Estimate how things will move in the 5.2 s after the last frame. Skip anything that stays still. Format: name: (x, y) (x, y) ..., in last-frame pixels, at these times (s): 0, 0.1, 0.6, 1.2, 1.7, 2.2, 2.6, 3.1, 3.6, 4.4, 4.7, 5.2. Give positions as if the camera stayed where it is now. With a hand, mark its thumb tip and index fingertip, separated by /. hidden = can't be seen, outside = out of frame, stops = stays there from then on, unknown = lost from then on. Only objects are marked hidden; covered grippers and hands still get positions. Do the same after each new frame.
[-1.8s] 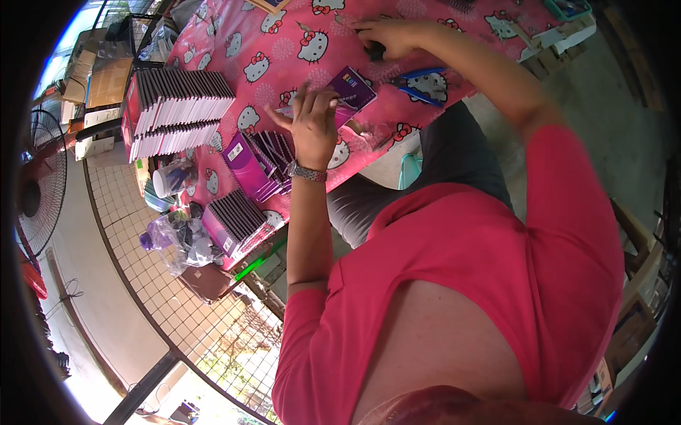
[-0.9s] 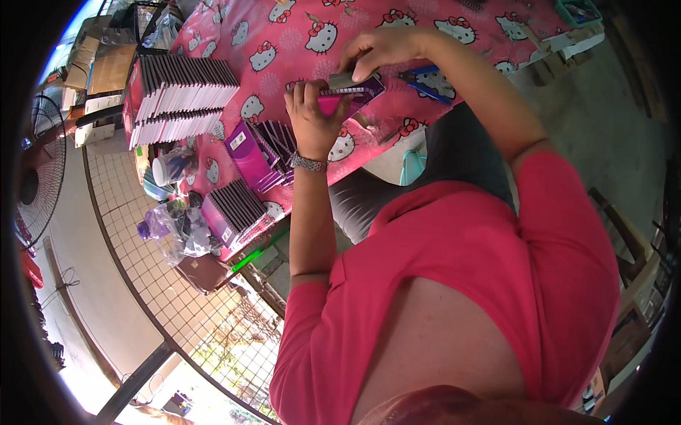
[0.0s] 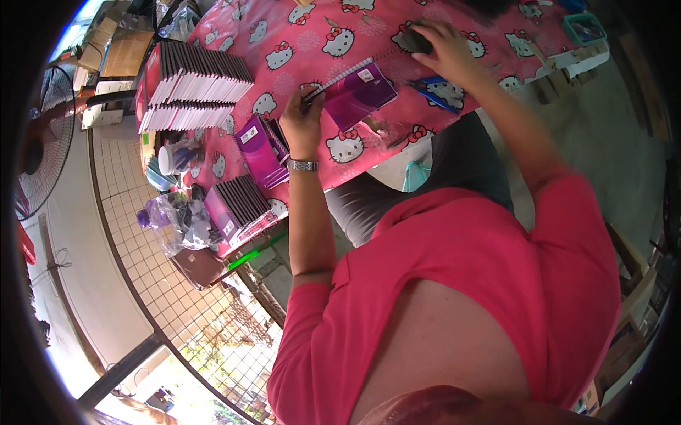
blue-handled cutting pliers: (432, 90) (432, 90) (349, 113) (439, 85) (444, 94) stops
purple spiral notebook: (349, 88) (350, 86) (345, 83) (254, 142) (264, 136) (258, 137) (251, 141) (251, 146) hidden hidden hidden hidden
thick stack of purple notebooks: (266, 149) (266, 149) (266, 149) (266, 149) (276, 144) (270, 151) (263, 152) (259, 147) (302, 92) (354, 73) (222, 158) (214, 222)
left hand: (321, 96)/(314, 89) (319, 97)/(314, 89) (324, 100)/(316, 89) (233, 124)/(236, 111) (244, 139)/(255, 139) (248, 140)/(256, 144) (241, 141)/(249, 140) (245, 148)/(254, 147) (289, 105)/(284, 83) (379, 102)/(362, 72) (226, 153)/(224, 136) (199, 212)/(211, 210)
right hand: (416, 55)/(416, 28) (433, 92)/(434, 65) (356, 127)/(347, 97) (433, 91)/(434, 66) (280, 137)/(286, 132) (264, 147)/(273, 136) (257, 150)/(265, 143) (266, 158)/(280, 135) (317, 111)/(303, 47) (380, 99)/(361, 47) (247, 143)/(238, 106) (206, 220)/(224, 211)

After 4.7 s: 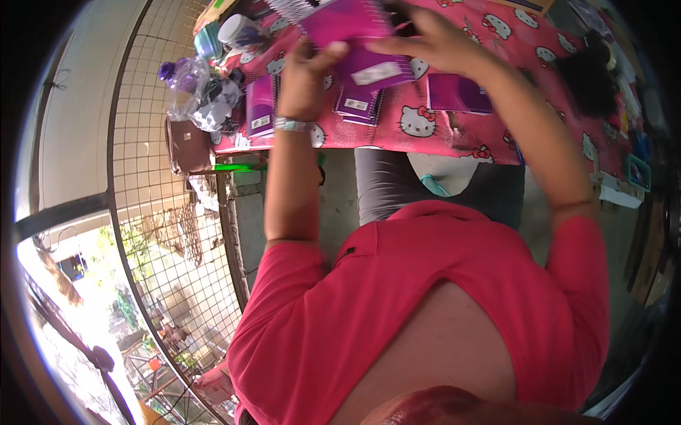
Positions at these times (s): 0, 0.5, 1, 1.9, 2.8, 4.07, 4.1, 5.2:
thick stack of purple notebooks: (356, 42) (251, 107) (264, 101) stops
small stack of purple notebooks: (360, 103) (360, 103) (371, 86) (493, 72) (236, 91) (242, 93) stops
left hand: (342, 45)/(340, 33) (233, 92)/(244, 98) (319, 46)/(313, 38) (475, 86)/(474, 56) (222, 95)/(230, 90) (446, 89)/(457, 79) (446, 83)/(456, 73) (461, 94)/(462, 83)
right hand: (373, 52)/(374, 20) (242, 101)/(262, 104) (384, 76)/(403, 75) (481, 90)/(492, 54) (235, 98)/(257, 87) (511, 86)/(506, 75) (499, 89)/(493, 77) (478, 81)/(476, 76)

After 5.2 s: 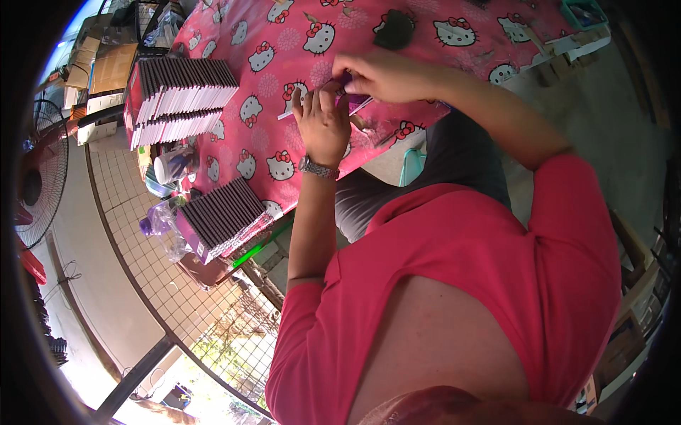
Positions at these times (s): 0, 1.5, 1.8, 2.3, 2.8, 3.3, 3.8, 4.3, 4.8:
dark green rubber pad: (395, 30) (318, 78) (306, 79) (387, 33) (398, 28) stops
blue-handled cutting pliers: (434, 88) (434, 88) (434, 88) (434, 88) (350, 114) (327, 118) (433, 85) stops
purple spiral notebook: (347, 96) (333, 97) (332, 95) (336, 84) (332, 79) (327, 77) (270, 148) stops
left hand: (343, 96)/(335, 87) (322, 98)/(305, 91) (319, 98)/(303, 91) (305, 92)/(296, 88) (305, 97)/(303, 95) (304, 107)/(301, 100) (322, 108)/(309, 102) (329, 98)/(335, 82) (341, 86)/(336, 78)
right hand: (343, 77)/(341, 70) (331, 87)/(309, 85) (323, 87)/(303, 86) (383, 51)/(380, 21) (360, 124)/(348, 93) (331, 123)/(326, 106) outside (379, 65)/(366, 54) (374, 79)/(364, 70)

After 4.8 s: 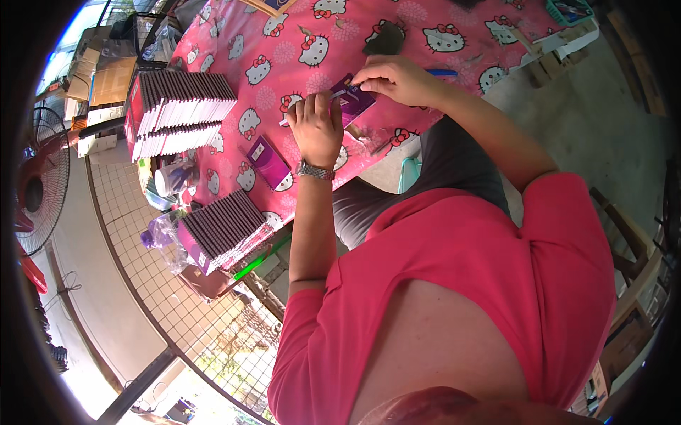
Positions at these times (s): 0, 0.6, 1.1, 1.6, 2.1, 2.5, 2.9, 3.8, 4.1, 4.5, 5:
dark green rubber pad: (385, 39) (374, 46) (353, 81) (344, 88) (322, 85) (374, 49) (376, 42) stops
blue-handled cutting pliers: (438, 74) (438, 74) (438, 74) (438, 74) (438, 74) (438, 74) (353, 133) (390, 96) (435, 80) stops
purple spiral notebook: (344, 103) (345, 101) (338, 110) (335, 110) (335, 110) (330, 104) (328, 99) (270, 140) (280, 167) (272, 163) (272, 163)
left hand: (334, 100)/(328, 92) (347, 105)/(339, 96) (347, 110)/(328, 103) (347, 108)/(326, 99) (324, 109)/(307, 104) (303, 107)/(298, 105) (305, 109)/(296, 105) (248, 149)/(248, 143) (263, 134)/(257, 128) (347, 129)/(344, 115) (333, 102)/(323, 96)
right hand: (364, 90)/(355, 83) (360, 57)/(362, 38) (358, 88)/(336, 86) (361, 96)/(334, 90) (339, 89)/(311, 82) (385, 65)/(378, 38) (379, 131)/(367, 101) (395, 108)/(390, 82) (422, 7)/outside outside (358, 83)/(347, 78)

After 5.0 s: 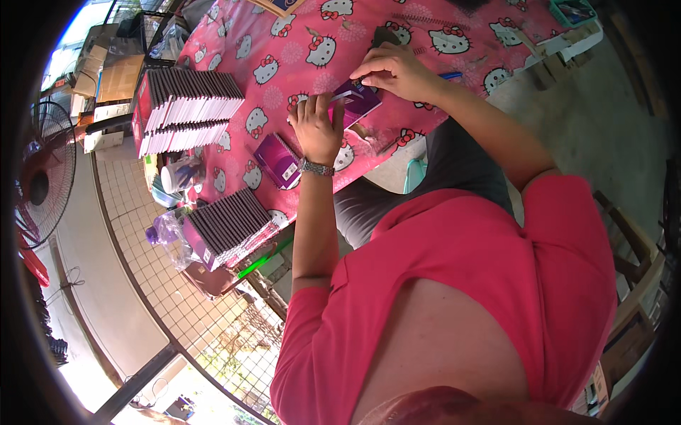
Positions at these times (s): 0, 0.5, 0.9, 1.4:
dark green rubber pad: (384, 37) (384, 37) (384, 37) (345, 79)
left hand: (340, 102)/(330, 96) (349, 97)/(341, 85) (354, 101)/(345, 91) (347, 111)/(329, 102)
right hand: (365, 83)/(354, 78) (362, 86)/(352, 76) (354, 73)/(354, 63) (356, 78)/(344, 84)

